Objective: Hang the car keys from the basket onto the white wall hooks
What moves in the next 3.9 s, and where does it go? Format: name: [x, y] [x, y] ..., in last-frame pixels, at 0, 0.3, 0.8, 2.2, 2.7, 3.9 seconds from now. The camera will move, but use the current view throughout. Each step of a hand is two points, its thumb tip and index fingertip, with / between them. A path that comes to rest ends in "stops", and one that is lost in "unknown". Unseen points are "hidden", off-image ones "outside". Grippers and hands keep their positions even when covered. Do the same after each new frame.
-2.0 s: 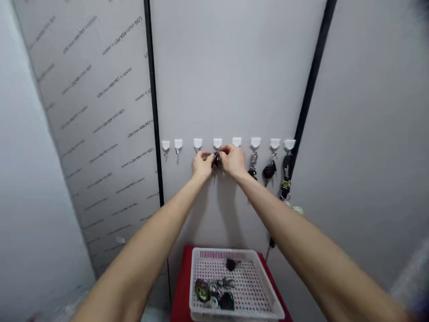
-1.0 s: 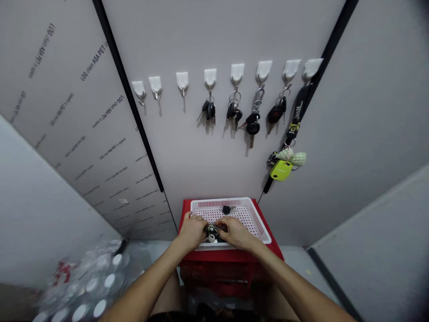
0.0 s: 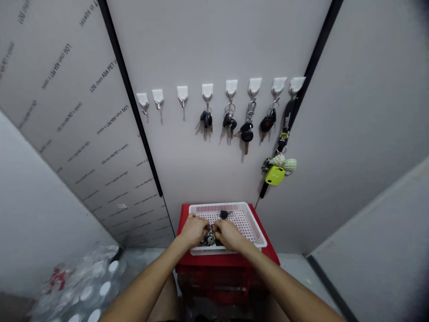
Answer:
key bunch with green-gold charm: [210, 236] [211, 224] [196, 195] [186, 131] stops
large black car key: [220, 242] [220, 242] [220, 242] [220, 240] [219, 236] [162, 123]
left hand: [205, 232]/[209, 233] [208, 216]/[208, 217] [197, 176]/[197, 177] [216, 238]/[218, 232] [217, 235]/[221, 229] [155, 110]/[158, 115]
right hand: [218, 233]/[214, 236] [219, 217]/[212, 215] [199, 190]/[193, 188] [229, 242]/[223, 237] [226, 227]/[218, 228] [161, 130]/[156, 113]

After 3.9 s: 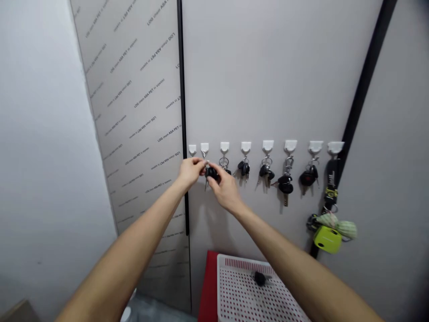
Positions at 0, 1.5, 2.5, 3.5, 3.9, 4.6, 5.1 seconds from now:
small black car key: [259, 279] [253, 285] [195, 166] [192, 168] stops
left hand: [206, 162]/[207, 165] [242, 288]/[245, 281] [191, 159]/[193, 161] [216, 230]/[216, 233] unknown
right hand: [211, 179]/[208, 165] [255, 286]/[251, 287] [194, 172]/[192, 159] [251, 261]/[243, 247] [293, 316]/[287, 308] outside/[281, 317] [277, 251]/[265, 228]

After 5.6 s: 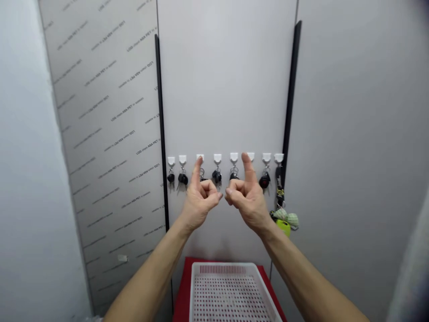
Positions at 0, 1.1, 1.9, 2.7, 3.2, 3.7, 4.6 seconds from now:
black keys on large ring: [234, 176] [234, 176] [234, 176] [236, 179] [236, 171] [229, 207] hidden
small bunch of black keys: [217, 177] [217, 177] [217, 177] [217, 177] [218, 172] [224, 189] hidden
key bunch with green-gold charm: [202, 175] [198, 174] [216, 261] [229, 290] [229, 290] [229, 290] hidden
large black car key: [183, 179] [174, 167] [176, 152] [214, 282] [217, 288] [217, 288] hidden
small black car key: [171, 178] [171, 167] [173, 151] [194, 218] [213, 278] [213, 278] hidden
left hand: [223, 194]/[200, 160] [172, 173]/[172, 171] [176, 156]/[173, 159] [211, 284]/[215, 276] [218, 176]/[216, 174] [225, 190]/[225, 193] [257, 189]/[253, 186]
right hand: [229, 191]/[245, 157] [201, 170]/[195, 167] [225, 253]/[218, 258] [237, 183]/[238, 178] [243, 163]/[239, 162] [234, 197]/[229, 199] [269, 180]/[269, 175]

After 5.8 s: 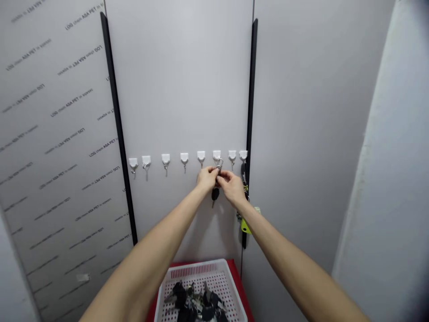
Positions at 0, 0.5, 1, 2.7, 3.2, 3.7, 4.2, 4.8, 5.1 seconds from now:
black lanyard with neon green tag and keys: [246, 215] [246, 215] [246, 215] [245, 191] [206, 276] [209, 301] [207, 301] [207, 301] [207, 304]
right hand: [218, 177]/[216, 175] [218, 161]/[218, 164] [217, 168]/[216, 170] [249, 168]/[249, 172] [214, 240]/[216, 246] [214, 274]/[212, 281] [223, 188]/[219, 214] [211, 260]/[214, 265] [213, 303]/[204, 289]

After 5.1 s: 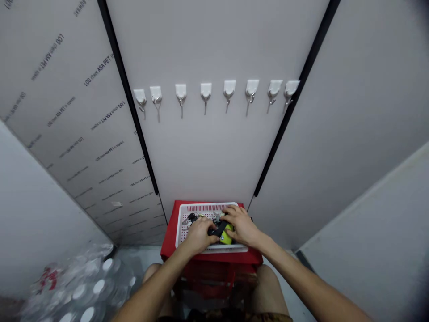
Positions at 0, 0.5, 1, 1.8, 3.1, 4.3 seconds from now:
black lanyard with neon green tag and keys: [224, 232] [229, 234] [251, 208] [287, 164] [267, 162] [267, 162]
left hand: [218, 239]/[217, 231] [217, 230]/[220, 226] [254, 186]/[249, 178] [295, 145]/[294, 145] [201, 222]/[204, 215] [207, 232]/[212, 222]
right hand: [228, 231]/[220, 221] [225, 225]/[222, 222] [253, 165]/[247, 162] [306, 100]/[305, 101] [228, 214]/[221, 212] [219, 220]/[217, 222]

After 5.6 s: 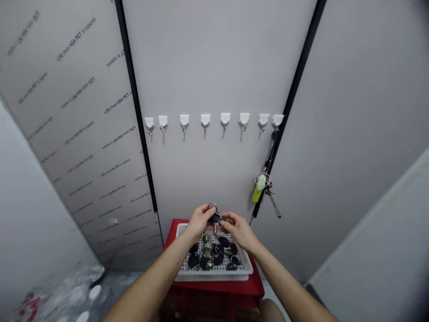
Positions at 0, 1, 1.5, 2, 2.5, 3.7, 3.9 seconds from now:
black key fob with red button: hidden hidden hidden hidden [219, 247] [225, 197] [227, 187]
black car keys with silver carabiner: [215, 217] [264, 160] [254, 154] [257, 156] stops
left hand: [217, 209]/[216, 212] [265, 151]/[265, 151] [251, 158]/[250, 150] [212, 239]/[217, 234] [212, 250]/[219, 245] [225, 183]/[222, 182] [229, 172]/[226, 170]
right hand: [221, 223]/[221, 219] [270, 138]/[272, 137] [267, 138]/[266, 134] [228, 241]/[223, 239] [230, 246]/[222, 243] [228, 192]/[226, 193] [231, 179]/[229, 183]

